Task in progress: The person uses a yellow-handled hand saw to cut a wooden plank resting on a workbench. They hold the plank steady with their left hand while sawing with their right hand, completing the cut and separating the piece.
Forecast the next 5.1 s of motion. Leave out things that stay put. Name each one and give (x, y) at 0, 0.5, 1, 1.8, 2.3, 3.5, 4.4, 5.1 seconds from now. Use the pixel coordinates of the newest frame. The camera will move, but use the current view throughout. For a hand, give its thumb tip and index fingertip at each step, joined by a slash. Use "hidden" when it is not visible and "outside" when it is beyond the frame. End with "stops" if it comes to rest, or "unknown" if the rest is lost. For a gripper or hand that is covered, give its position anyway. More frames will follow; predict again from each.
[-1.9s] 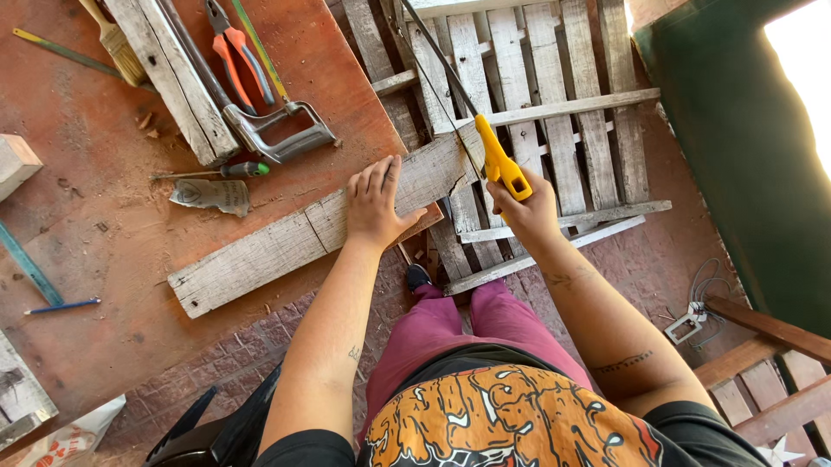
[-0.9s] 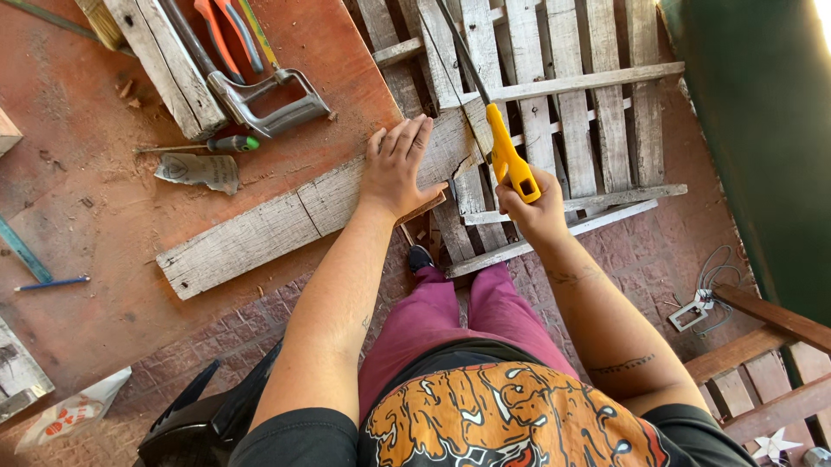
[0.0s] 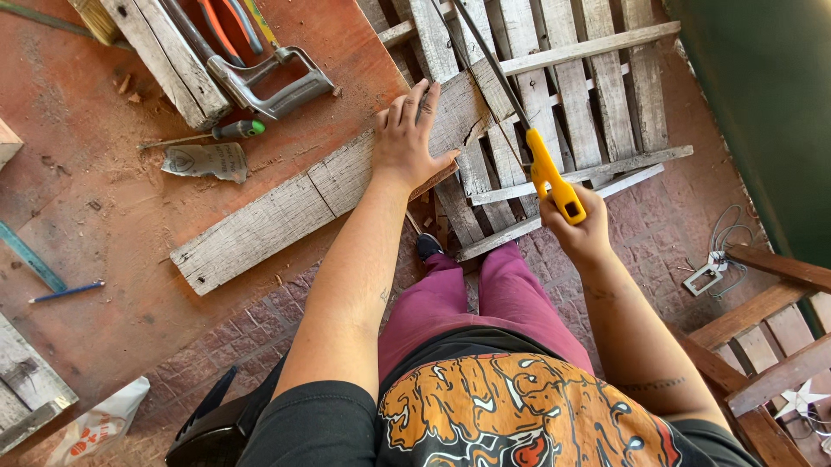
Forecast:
yellow-handled hacksaw: (523, 125) (525, 129) (492, 61) (506, 103) (492, 106) (496, 114) (490, 108) (499, 114)
weathered wooden plank with pencil line: (335, 183) (333, 185) (332, 181) (341, 179) (347, 176) (349, 174) stops
right hand: (543, 208)/(549, 213) (557, 224)/(564, 232) (519, 146)/(519, 153) (538, 203)/(545, 207) (521, 194)/(529, 203) (524, 204)/(530, 208) (520, 199)/(529, 205) (538, 207)/(544, 209)

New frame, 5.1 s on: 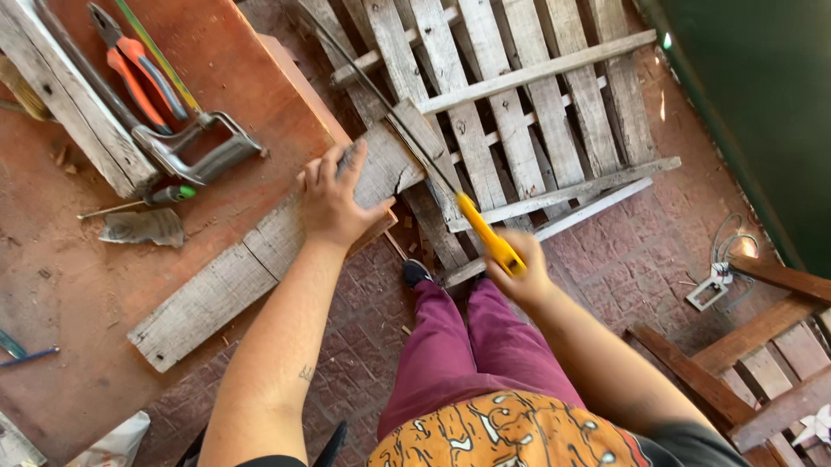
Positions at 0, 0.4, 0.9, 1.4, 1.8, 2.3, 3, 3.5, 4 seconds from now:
yellow-handled hacksaw: (431, 163) (406, 138) (404, 129) (413, 146) (451, 168) (440, 175) (398, 130) (414, 154) (413, 136)
right hand: (479, 258)/(486, 260) (449, 218)/(458, 226) (445, 212)/(455, 224) (464, 241)/(474, 247) (495, 270)/(503, 278) (493, 274)/(500, 275) (439, 201)/(448, 207) (458, 237)/(466, 231) (467, 222)/(474, 231)

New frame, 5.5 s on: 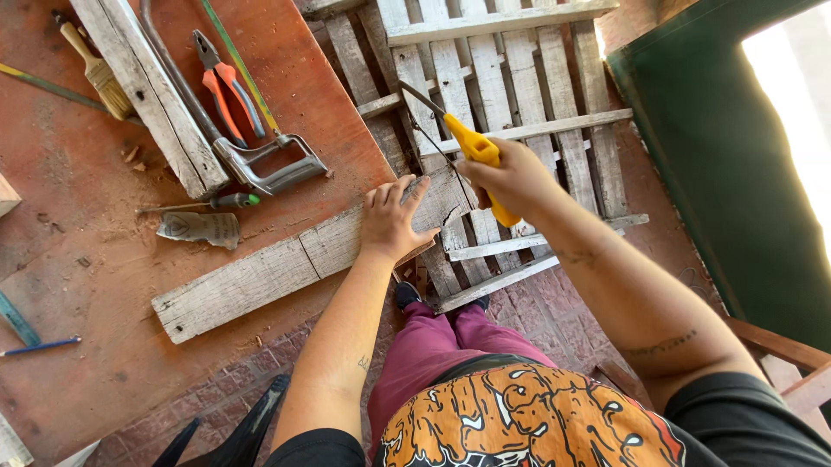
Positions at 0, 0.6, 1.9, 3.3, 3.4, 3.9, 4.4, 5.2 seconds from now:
yellow-handled hacksaw: (458, 136) (460, 150) (444, 109) (478, 178) (488, 195) (515, 227) (472, 162) (471, 158)
right hand: (462, 172)/(465, 173) (486, 216)/(489, 218) (461, 146)/(458, 141) (511, 269)/(515, 265) (521, 285)/(526, 284) (550, 312)/(554, 316) (492, 231)/(494, 219) (495, 237)/(498, 226)

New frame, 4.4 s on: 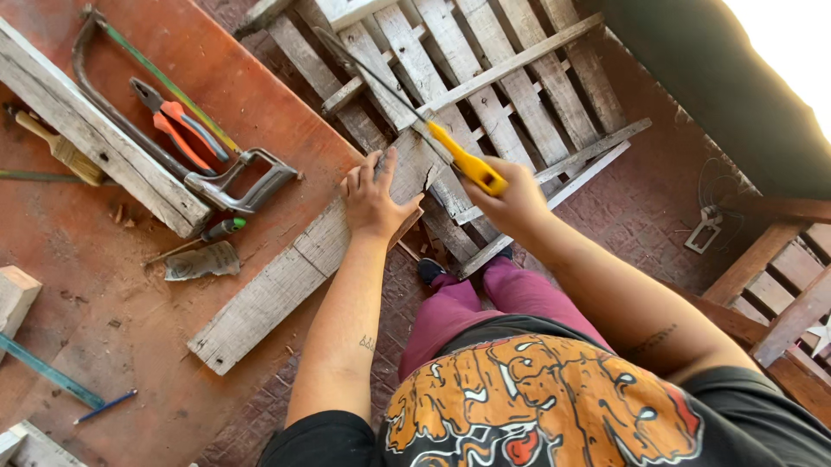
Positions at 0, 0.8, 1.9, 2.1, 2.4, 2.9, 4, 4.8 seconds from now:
yellow-handled hacksaw: (423, 125) (422, 121) (420, 112) (425, 124) (460, 149) (443, 160) (440, 176) (462, 159)
weathered wooden plank with pencil line: (325, 243) (323, 246) (328, 245) (326, 243) (328, 241) (336, 234) (356, 217) (343, 228)
left hand: (422, 197)/(392, 150) (421, 199)/(393, 152) (413, 195)/(385, 150) (417, 197)/(389, 151) (417, 197)/(389, 148) (441, 185)/(393, 126) (434, 187)/(390, 133) (435, 178)/(382, 128)
right hand: (464, 186)/(463, 174) (470, 191)/(471, 180) (457, 166)/(450, 152) (472, 190)/(466, 178) (510, 227)/(510, 223) (496, 234)/(510, 235) (498, 251)/(496, 228) (521, 223)/(527, 226)

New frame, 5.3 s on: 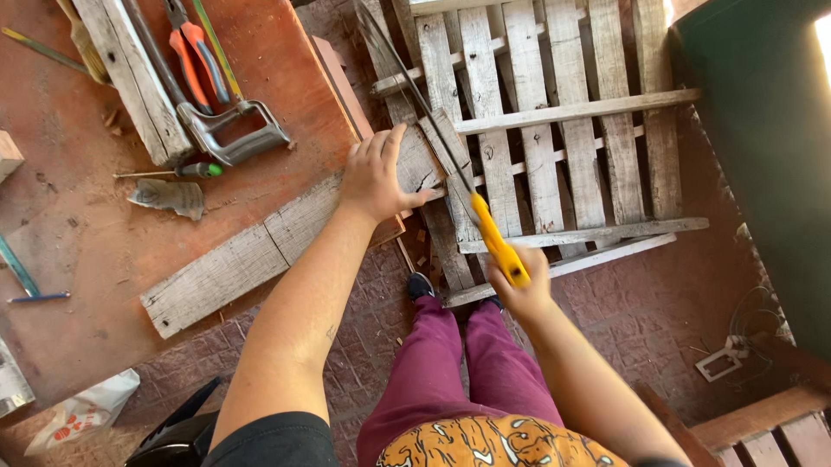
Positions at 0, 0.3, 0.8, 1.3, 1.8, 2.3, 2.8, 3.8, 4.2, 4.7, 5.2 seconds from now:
yellow-handled hacksaw: (457, 171) (476, 192) (480, 186) (476, 178) (469, 178) (494, 213) (457, 165) (458, 170) (483, 205) (487, 208) (487, 192)
left hand: (432, 197)/(403, 126) (435, 199)/(403, 126) (439, 195)/(406, 124) (433, 189)/(403, 120) (428, 179)/(387, 117) (430, 188)/(391, 124) (432, 187)/(392, 125) (435, 190)/(390, 122) (436, 194)/(391, 124) (433, 191)/(391, 124) (439, 187)/(395, 125)
right hand: (486, 269)/(495, 275) (504, 296)/(511, 305) (505, 292)/(510, 301) (512, 282)/(518, 293) (505, 272)/(514, 279) (541, 308)/(544, 317) (493, 247)/(496, 250) (491, 243)/(497, 256) (532, 298)/(536, 315) (532, 297)/(538, 314) (514, 267)/(524, 286)

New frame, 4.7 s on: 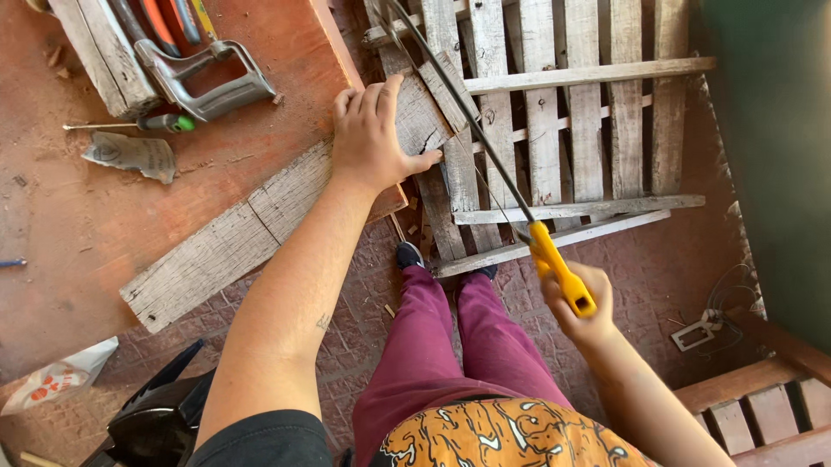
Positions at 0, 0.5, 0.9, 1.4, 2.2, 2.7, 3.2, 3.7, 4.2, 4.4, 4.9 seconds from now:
yellow-handled hacksaw: (504, 182) (506, 164) (458, 113) (462, 126) (508, 191) (408, 38) (491, 84) (513, 124) (496, 143) (497, 162) (516, 180)
right hand: (549, 282)/(554, 300) (531, 249)/(542, 270) (483, 188)/(495, 200) (486, 206)/(493, 219) (550, 301)/(555, 318) (434, 113)/(441, 120) (522, 182)/(532, 201) (548, 222)/(548, 225) (537, 249)/(532, 258) (536, 269)/(537, 278) (578, 307)/(581, 327)

